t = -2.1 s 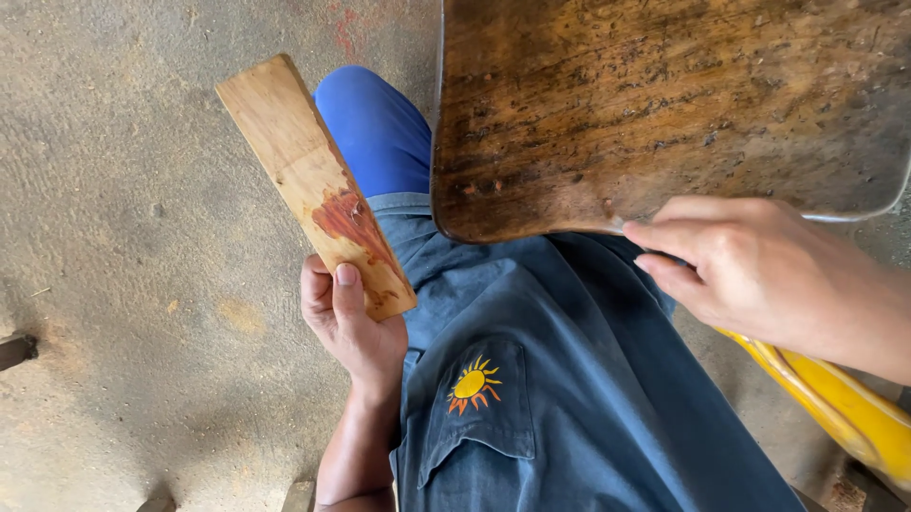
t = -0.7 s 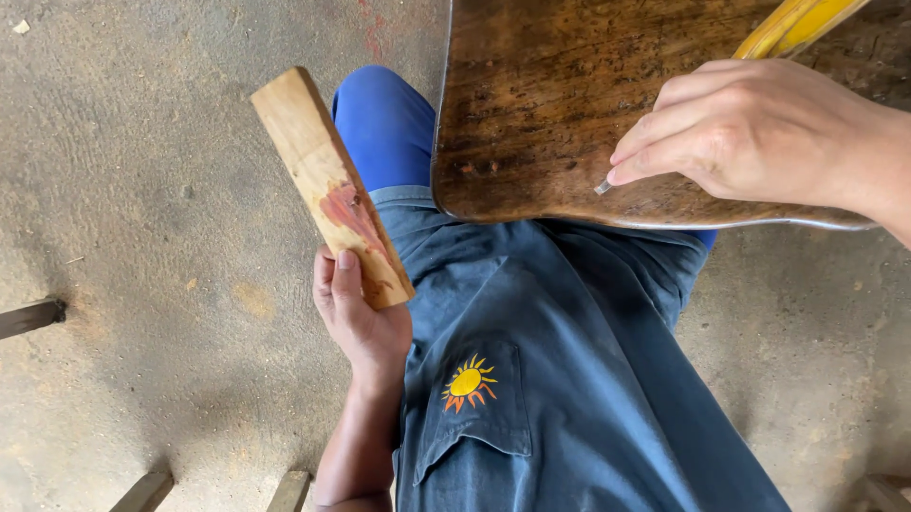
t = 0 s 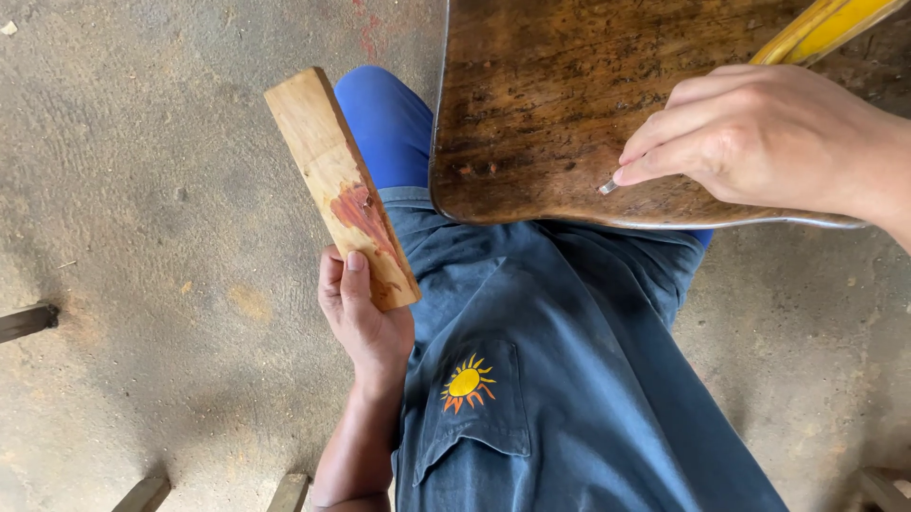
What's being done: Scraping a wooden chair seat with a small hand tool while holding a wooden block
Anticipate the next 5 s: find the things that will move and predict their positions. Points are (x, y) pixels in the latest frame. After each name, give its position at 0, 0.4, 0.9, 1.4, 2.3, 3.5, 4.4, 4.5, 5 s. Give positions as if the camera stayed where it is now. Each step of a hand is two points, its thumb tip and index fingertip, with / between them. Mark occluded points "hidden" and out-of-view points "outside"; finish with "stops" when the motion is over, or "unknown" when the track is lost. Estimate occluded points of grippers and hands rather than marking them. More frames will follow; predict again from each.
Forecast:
wooden block with red putty smear: (343, 189) (344, 190) (343, 188) (548, 135) (520, 161) (659, 222) (683, 203) (687, 198) (590, 211)
yellow-handled chisel: (754, 68) (747, 68) (827, 145) (746, 279) (753, 328) (744, 348) (774, 329) (769, 328) (890, 219)
left hand: (355, 259)/(362, 261) (354, 260)/(362, 261) (357, 262)/(364, 260) (528, 251)/(517, 235) (505, 265)/(499, 249) (623, 298)/(616, 286) (643, 285)/(633, 271) (642, 284)/(632, 267) (569, 309)/(561, 295)
right hand: (682, 151)/(631, 178) (685, 152)/(632, 179) (722, 160)/(655, 167) (682, 236)/(673, 184) (661, 252)/(643, 223) (672, 330)/(683, 314) (701, 312)/(695, 294) (696, 310)/(688, 294) (772, 198)/(741, 178)

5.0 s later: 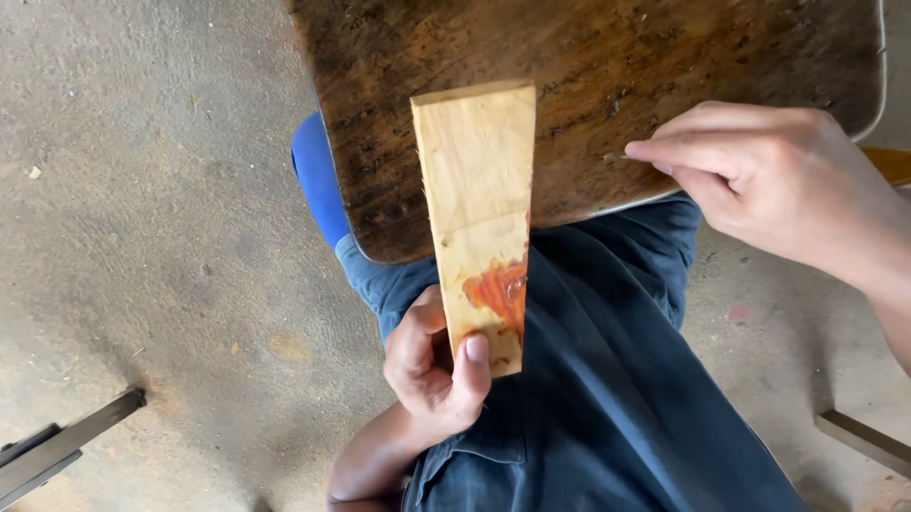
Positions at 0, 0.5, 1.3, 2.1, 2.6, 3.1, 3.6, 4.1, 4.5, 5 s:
wooden block with red putty smear: (480, 235) (471, 229) (482, 226) (536, 217) (537, 213) (495, 225) (494, 236) stops
yellow-handled chisel: (797, 162) (780, 146) (734, 278) (667, 329) (685, 310) (796, 202) (815, 178) (820, 170) (839, 200) (764, 297)
left hand: (479, 335)/(471, 323) (471, 324)/(460, 315) (475, 319)/(469, 301) (506, 300)/(514, 299) (519, 308)/(518, 294) (491, 323)/(486, 319) stops
right hand: (677, 165)/(640, 153) (667, 161)/(625, 151) (650, 202)/(626, 167) (594, 330)/(578, 313) (623, 307)/(592, 296) (699, 183)/(668, 173) (700, 177)/(664, 169) (701, 179)/(662, 176) (723, 183)/(672, 165) (680, 219)/(658, 185)

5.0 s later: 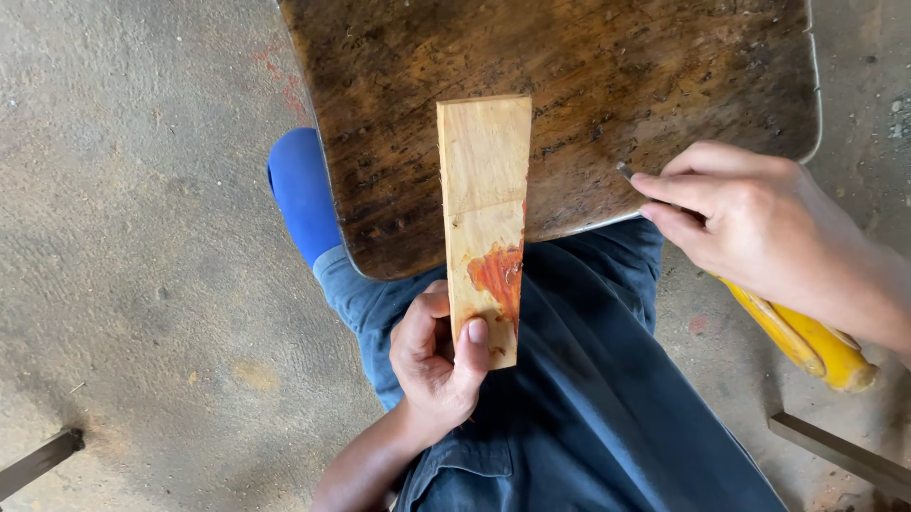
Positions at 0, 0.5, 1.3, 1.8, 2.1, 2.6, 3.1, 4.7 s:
wooden block with red putty smear: (484, 235) (472, 238) (170, 256) (197, 221) (82, 197) outside outside (242, 101)
yellow-handled chisel: (743, 284) (772, 301) hidden hidden hidden hidden (678, 173) (586, 83)
dark wooden chair: (555, 71) (555, 71) (555, 71) (580, 114) (532, 142) (476, 144) (462, 118) (352, 139)
left hand: (480, 323)/(474, 317) (469, 324)/(464, 321) (227, 311)/(254, 283) (225, 254)/(255, 243) (122, 230)/(140, 201) outside outside (323, 225)/(299, 199)
right hand: (661, 213)/(640, 181) (672, 227)/(652, 204) unknown

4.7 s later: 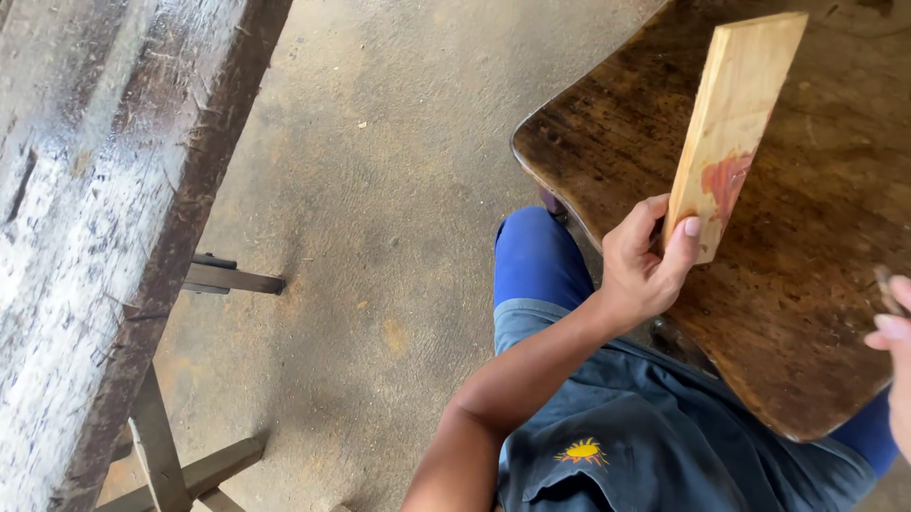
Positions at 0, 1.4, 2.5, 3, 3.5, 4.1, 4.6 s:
wooden block with red putty smear: (726, 142) (770, 162) (781, 174) (793, 184) (748, 196) (752, 204) (759, 207)
yellow-handled chisel: (891, 292) (874, 331) (910, 327) outside outside outside (871, 433)
left hand: (691, 224)/(686, 204) (725, 240)/(718, 216) (721, 232)/(730, 221) (730, 240)/(734, 228) (723, 225)/(724, 204) (728, 228)/(730, 205) (737, 232)/(737, 206)
right hand: (896, 324)/(898, 286) (805, 272)/(789, 241) (846, 284)/(822, 256) (837, 280)/(809, 257) (820, 349)/(771, 323) (816, 353)/(766, 329) (809, 368)/(789, 334)

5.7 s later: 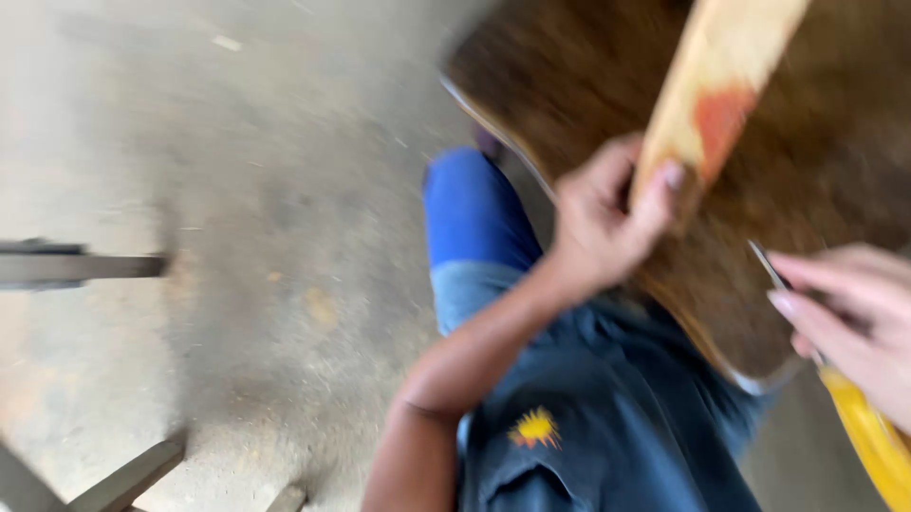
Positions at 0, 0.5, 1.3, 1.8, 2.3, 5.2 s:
wooden block with red putty smear: (720, 88) (650, 62) (644, 92) (798, 145) (814, 148) outside
yellow-handled chisel: (828, 363) (859, 324) (903, 267) (896, 332) (875, 311) hidden
left hand: (667, 177)/(663, 153) (600, 159)/(597, 147) (632, 131)/(627, 114) (728, 221)/(728, 190) (732, 228)/(734, 199) (446, 111)/(436, 85)

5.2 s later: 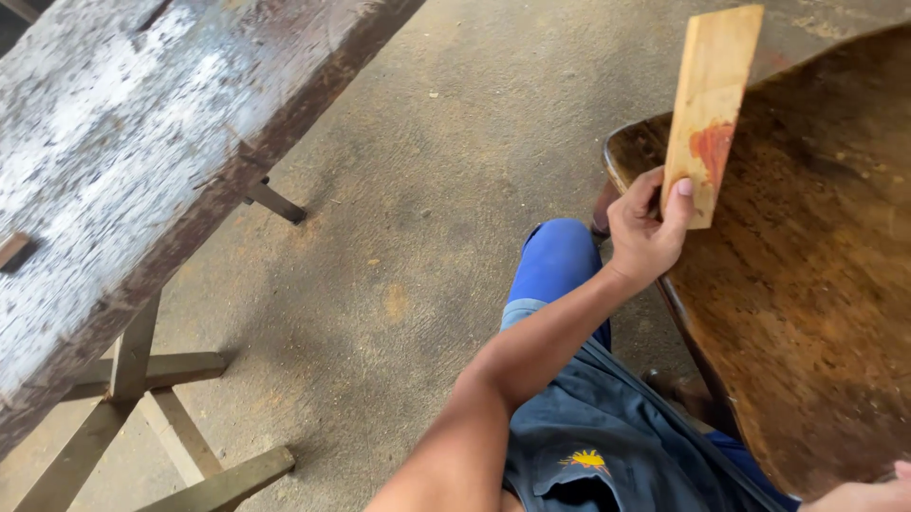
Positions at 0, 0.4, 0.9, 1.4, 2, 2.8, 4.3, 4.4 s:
wooden block with red putty smear: (710, 117) (674, 185) (766, 238) (738, 245) (743, 251) (760, 253) stops
yellow-handled chisel: hidden (843, 458) (893, 477) (897, 477) (890, 471) outside (910, 439) outside
left hand: (682, 189)/(679, 175) (657, 173)/(662, 170) (744, 228)/(750, 218) (720, 223)/(726, 217) (725, 230)/(732, 223) (741, 231)/(744, 225) stops
right hand: outside/(888, 469) (828, 438)/(837, 437) (832, 446)/(815, 410) (794, 438)/(763, 412) (797, 447)/(761, 410) (766, 457)/(767, 418) (818, 440)/(773, 415) (826, 441)/(777, 416)

